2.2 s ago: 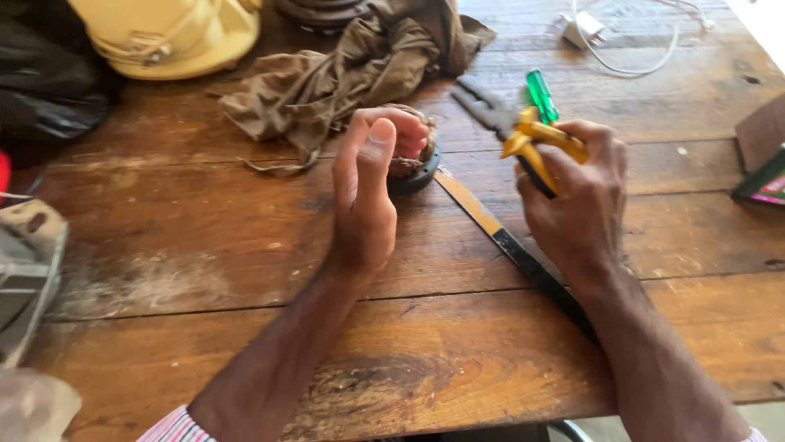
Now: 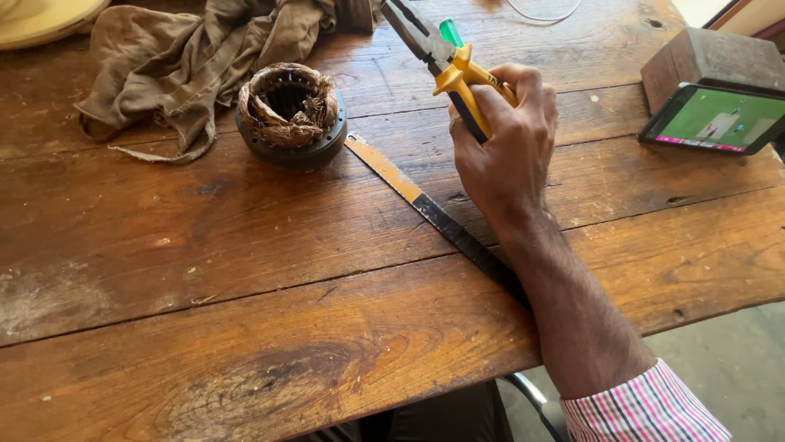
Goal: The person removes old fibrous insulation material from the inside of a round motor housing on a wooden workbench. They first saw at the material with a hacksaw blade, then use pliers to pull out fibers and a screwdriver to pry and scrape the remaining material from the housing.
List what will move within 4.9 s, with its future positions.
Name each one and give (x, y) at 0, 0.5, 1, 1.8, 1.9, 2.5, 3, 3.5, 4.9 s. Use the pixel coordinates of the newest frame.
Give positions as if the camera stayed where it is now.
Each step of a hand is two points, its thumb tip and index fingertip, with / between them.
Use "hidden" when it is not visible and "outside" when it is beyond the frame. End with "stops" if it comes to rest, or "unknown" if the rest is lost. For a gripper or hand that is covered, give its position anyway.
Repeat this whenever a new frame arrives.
yellow-handled pliers: (454, 71) (452, 70) (453, 70) (439, 87) (439, 88) (436, 94) (433, 97) (425, 95) (425, 97)
right hand: (454, 111)/(464, 89) (453, 111)/(465, 97) (455, 111)/(465, 95) (441, 125)/(453, 99) (441, 127)/(452, 99) (441, 133)/(449, 104) (438, 132)/(446, 104) (433, 132)/(440, 107) (438, 134)/(442, 110)

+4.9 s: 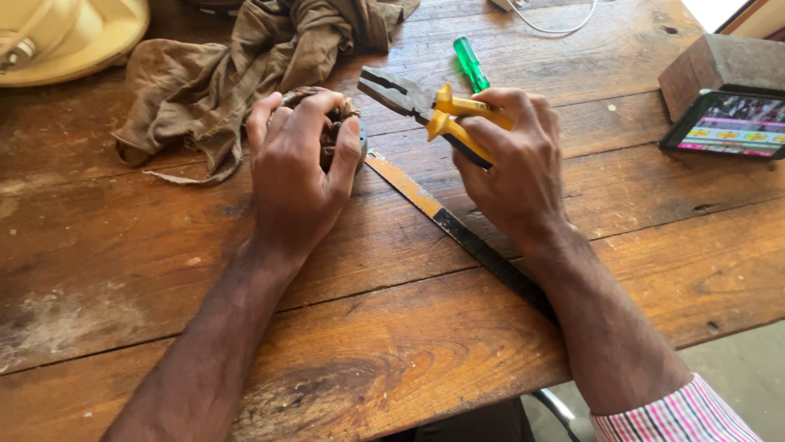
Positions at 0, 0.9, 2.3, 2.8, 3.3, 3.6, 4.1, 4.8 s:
yellow-handled pliers: (440, 112) (431, 139) (469, 103) (449, 115) (446, 117) (445, 121) (449, 122) (474, 99)
left hand: (352, 124)/(342, 103) (372, 136)/(342, 97) (338, 126)/(332, 126) (336, 115)/(324, 134) (329, 128)/(325, 124) (339, 123)/(331, 130) (341, 116)/(339, 124) (344, 118)/(337, 124)
right hand: (455, 147)/(458, 124) (441, 172)/(451, 149) (461, 133)/(484, 126) (445, 143)/(470, 137) (442, 146)/(469, 138) (442, 147)/(469, 140) (445, 145)/(470, 148) (461, 123)/(483, 130)

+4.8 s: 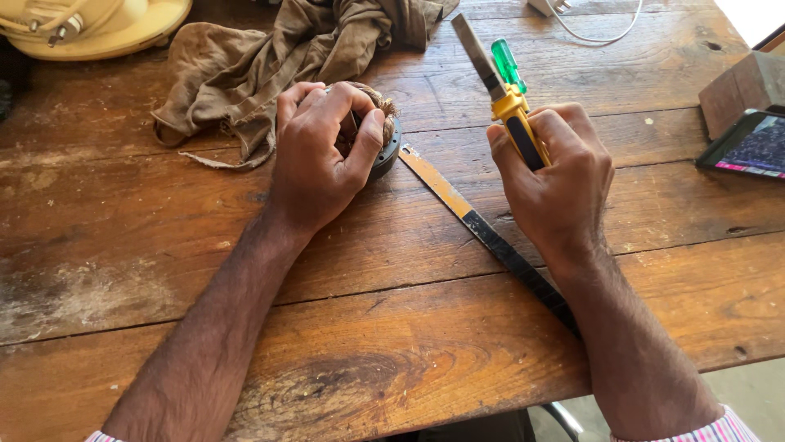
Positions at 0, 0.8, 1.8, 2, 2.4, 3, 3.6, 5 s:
yellow-handled pliers: (509, 103) (503, 107) (464, 136) (463, 138) (458, 139) (452, 152) (453, 159) (518, 105)
left hand: (378, 113)/(370, 119) (377, 117)/(376, 118) (411, 153)/(372, 120) (414, 150)/(374, 118) (414, 150)/(374, 121) (410, 151)/(374, 120) (399, 157)/(375, 126) (370, 123)/(365, 133)
right hand: (494, 126)/(515, 135) (489, 127)/(510, 136) (477, 180)/(477, 140) (477, 183)/(480, 145) (460, 176)/(475, 151) (447, 175)/(471, 188) (444, 181)/(474, 206) (503, 128)/(525, 130)

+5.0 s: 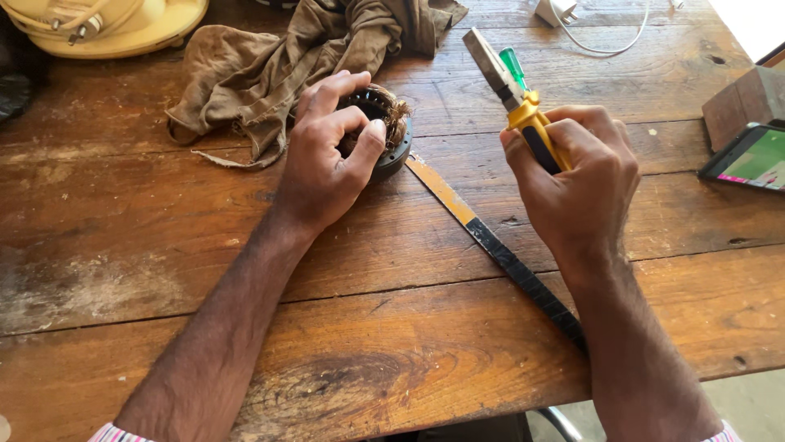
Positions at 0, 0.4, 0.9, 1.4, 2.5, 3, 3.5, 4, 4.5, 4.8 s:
yellow-handled pliers: (524, 113) (483, 132) (484, 133) (485, 131) (466, 142) (465, 144) (479, 138) (456, 126) (445, 149) (440, 157)
round motor housing with copper windings: (365, 130) (366, 131) (367, 131) (368, 131) (368, 127) (371, 127) (385, 128) (378, 126) stops
left hand: (378, 127)/(372, 136) (380, 127)/(369, 143) (380, 126)/(369, 144) (382, 132)/(369, 144) (416, 148)/(381, 123) (411, 146)/(380, 125) (423, 142)/(391, 122) (422, 140)/(375, 85) stops
right hand: (509, 135)/(531, 138) (472, 155)/(496, 149) (471, 157)/(496, 146) (472, 156)/(498, 144) (466, 179)/(484, 156) (475, 182)/(481, 157) (496, 189)/(495, 147) (514, 156)/(497, 121) (460, 180)/(493, 195) (440, 197)/(473, 218)

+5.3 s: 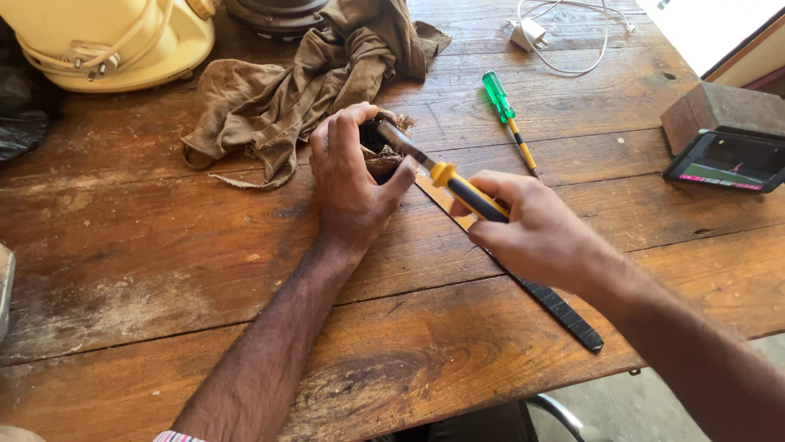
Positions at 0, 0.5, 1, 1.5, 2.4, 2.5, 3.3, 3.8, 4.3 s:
yellow-handled pliers: (443, 174) (456, 173) (475, 147) (461, 138) (448, 184) (447, 184) (444, 190) (491, 106) (506, 107)
left hand: (413, 160)/(371, 109) (433, 156)/(376, 106) (424, 156)/(378, 107) (416, 156)/(375, 109) (409, 156)/(375, 115) (409, 155)/(376, 116) (411, 157)/(378, 125) (413, 157)/(387, 132) (410, 154)/(386, 136)
right hand: (468, 229)/(465, 223) (513, 203)/(484, 176) (527, 176)/(511, 151) (518, 156)/(520, 130) (457, 207)/(466, 237) (457, 208)/(472, 237) (459, 205)/(459, 227) (477, 150)/(483, 168) (488, 144)/(492, 145)

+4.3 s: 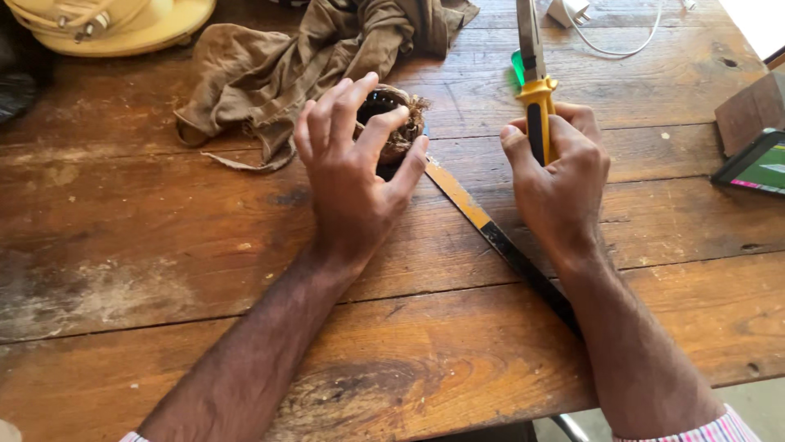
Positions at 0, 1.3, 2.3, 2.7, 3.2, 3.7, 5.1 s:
yellow-handled pliers: (536, 91) (509, 101) (503, 98) (523, 89) (513, 80) (497, 125) (492, 158)
left hand: (424, 139)/(398, 118) (417, 140)/(396, 118) (680, 295)/(662, 279) (600, 392)/(611, 377) (468, 163)/(460, 114) (431, 162)/(384, 122) (407, 162)/(421, 123)
right hand: (511, 133)/(516, 133) (487, 140)/(494, 138) (484, 138)/(499, 135) (519, 140)/(518, 132) (530, 141)/(532, 112) (520, 177)/(516, 139) (490, 185)/(525, 167)

